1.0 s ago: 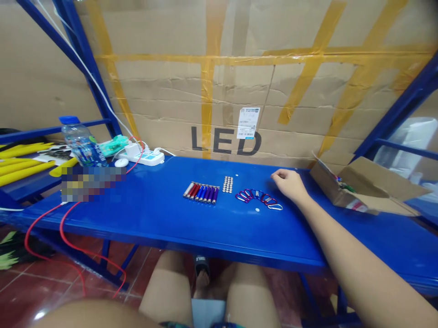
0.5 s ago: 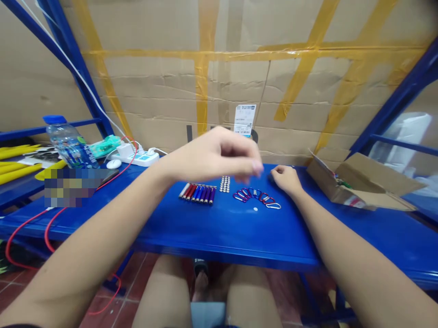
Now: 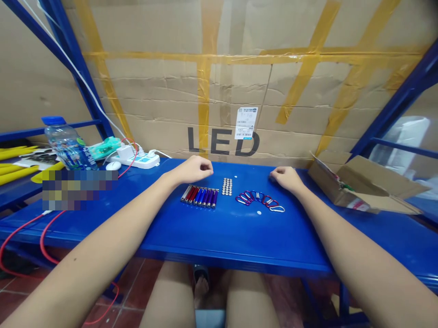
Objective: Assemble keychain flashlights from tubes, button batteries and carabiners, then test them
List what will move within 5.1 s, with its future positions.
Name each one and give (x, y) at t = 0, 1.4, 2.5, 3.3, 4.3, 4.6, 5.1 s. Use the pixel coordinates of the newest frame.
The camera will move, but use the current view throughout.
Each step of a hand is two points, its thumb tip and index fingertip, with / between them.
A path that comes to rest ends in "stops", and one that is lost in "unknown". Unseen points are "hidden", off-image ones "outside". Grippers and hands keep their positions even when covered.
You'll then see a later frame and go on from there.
blue flashlight tube: (215, 198) hidden (251, 189) (256, 183) (245, 187) stops
silver button battery: hidden hidden hidden hidden (235, 182) (245, 183) hidden
left hand: (211, 172)/(211, 176) (219, 190)/(222, 191) (228, 193)/(232, 199) (225, 191)/(226, 195) (233, 183)/(233, 185) (243, 184)/(245, 185) (243, 188)/(245, 190)
right hand: (273, 173)/(271, 177) (223, 210)/(228, 217) (258, 196)/(249, 192) (256, 190)/(256, 186) (248, 192)/(244, 189) stops

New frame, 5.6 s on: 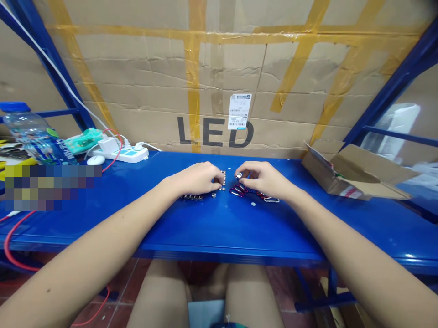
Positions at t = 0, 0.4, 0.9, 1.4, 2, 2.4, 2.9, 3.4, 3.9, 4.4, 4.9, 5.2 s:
blue flashlight tube: (239, 178) (237, 182) (237, 177) (238, 179) (238, 178) (238, 178) (236, 179) (235, 180) (211, 152) (209, 149) (211, 149) (215, 150)
silver button battery: hidden (221, 188) (235, 173) hidden hidden hidden hidden hidden hidden hidden hidden hidden
silver button battery: hidden hidden hidden hidden hidden (226, 183) (235, 178) hidden hidden hidden hidden hidden
left hand: (219, 185)/(222, 188) (218, 187)/(219, 191) (234, 172)/(236, 174) (235, 177)/(240, 180) (221, 188)/(223, 191) (223, 185)/(226, 186) (232, 178)/(235, 179) (230, 178)/(235, 178) (217, 150)/(214, 150) (215, 149)/(215, 148) (216, 151)/(216, 149) (220, 154)/(222, 151)
right hand: (243, 181)/(236, 179) (242, 183)/(235, 182) (242, 181)/(236, 179) (242, 181)/(236, 180) (243, 182)/(237, 180) (243, 183)/(236, 180) (240, 184)/(237, 184) (238, 183)/(235, 183) (222, 169)/(228, 172) (218, 196)/(223, 201) (215, 192)/(214, 195) (220, 194)/(217, 197)

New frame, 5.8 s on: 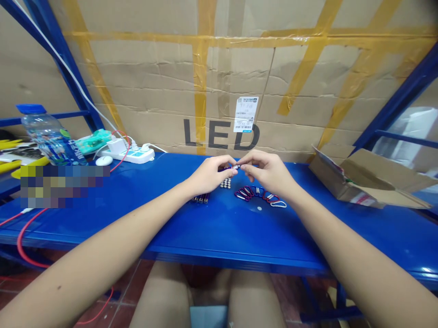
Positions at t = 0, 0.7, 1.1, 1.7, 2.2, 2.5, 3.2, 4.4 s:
blue flashlight tube: (231, 168) (232, 172) (233, 176) stops
small silver end cap: (237, 166) (237, 172) (239, 176) stops
left hand: (238, 171)/(238, 171) (234, 168)/(234, 178) (238, 176)/(236, 181) (240, 176)/(237, 179) (239, 176)/(238, 179) (240, 173)/(237, 176) (241, 177)/(235, 183) (238, 178)/(237, 178)
right hand: (241, 167)/(239, 167) (242, 173)/(240, 180) (245, 175)/(242, 184) (245, 176)/(247, 185) (242, 176)/(247, 184) (245, 173)/(242, 181) (247, 175)/(243, 184) (245, 177)/(246, 185)

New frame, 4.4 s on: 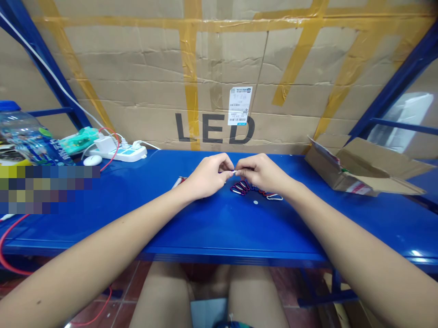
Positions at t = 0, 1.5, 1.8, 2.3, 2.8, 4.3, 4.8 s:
blue flashlight tube: (231, 171) (228, 166) (219, 159) (220, 159) (222, 160) (229, 162) (219, 159)
small silver end cap: (235, 172) (233, 167) (224, 158) (226, 159) (229, 159) hidden (229, 159)
blue carabiner: (236, 190) (236, 190) (233, 190) (228, 191) (234, 166) hidden (236, 160)
left hand: (232, 172)/(232, 172) (231, 167)/(230, 172) (221, 160)/(223, 161) (223, 160)/(224, 162) (228, 163)/(230, 165) (230, 166)/(232, 164) (219, 161)/(222, 158)
right hand: (239, 171)/(241, 179) (239, 167)/(235, 172) (236, 188)/(235, 192) (232, 192)/(231, 195) (232, 162)/(236, 168) (239, 163)/(241, 168) (242, 158)/(242, 163)

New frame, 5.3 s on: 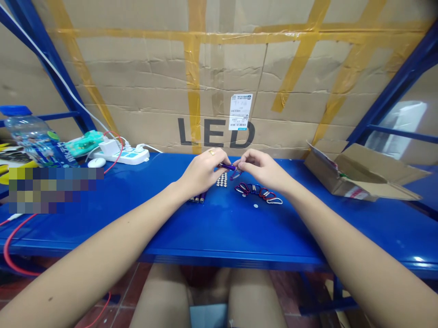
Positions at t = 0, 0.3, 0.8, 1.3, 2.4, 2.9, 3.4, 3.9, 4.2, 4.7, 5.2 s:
blue flashlight tube: (228, 167) (232, 171) (235, 169) (229, 175) (229, 176) (230, 177) (230, 175) (230, 175) (230, 174) (231, 172) (230, 171)
left hand: (227, 167)/(228, 168) (232, 170)/(230, 171) (228, 156)/(230, 151) (207, 134)/(232, 150) (207, 135)/(230, 155) stops
right hand: (237, 165)/(240, 167) (235, 171)/(239, 179) (236, 171)/(240, 172) (234, 178)/(244, 184) (233, 181)/(236, 188) (233, 183)/(226, 184) (233, 182)/(222, 178) (232, 181)/(223, 179) (234, 181)/(225, 181) (232, 176)/(227, 175) (232, 174)/(225, 173)

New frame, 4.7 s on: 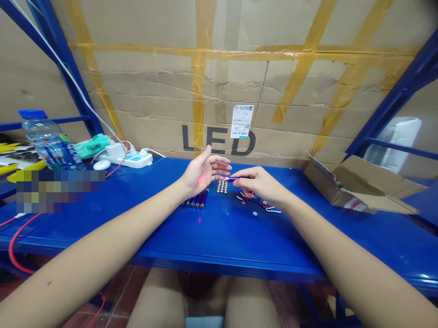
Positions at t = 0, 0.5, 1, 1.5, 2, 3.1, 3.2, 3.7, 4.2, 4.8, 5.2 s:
blue flashlight tube: (231, 179) (231, 177) (231, 175) (230, 176) (233, 178) (222, 175) (222, 176) (223, 176) (220, 176) stops
left hand: (210, 143)/(230, 163) (211, 142)/(230, 163) (210, 142)/(229, 162) (210, 142)/(229, 162) (228, 176)/(228, 177) (215, 172)/(216, 173) (215, 174)/(217, 173) (217, 174)/(218, 173) (210, 178)/(213, 179) (206, 186)/(210, 189) (208, 186)/(212, 189)
right hand: (233, 182)/(228, 182) (232, 181)/(226, 180) (232, 180)/(227, 179) (232, 179)/(229, 181) (231, 182)/(227, 178) (238, 176)/(232, 178) (239, 177)/(233, 179) (240, 180)/(235, 181) (236, 180)/(229, 181) (212, 203)/(199, 199) (211, 203)/(210, 206)

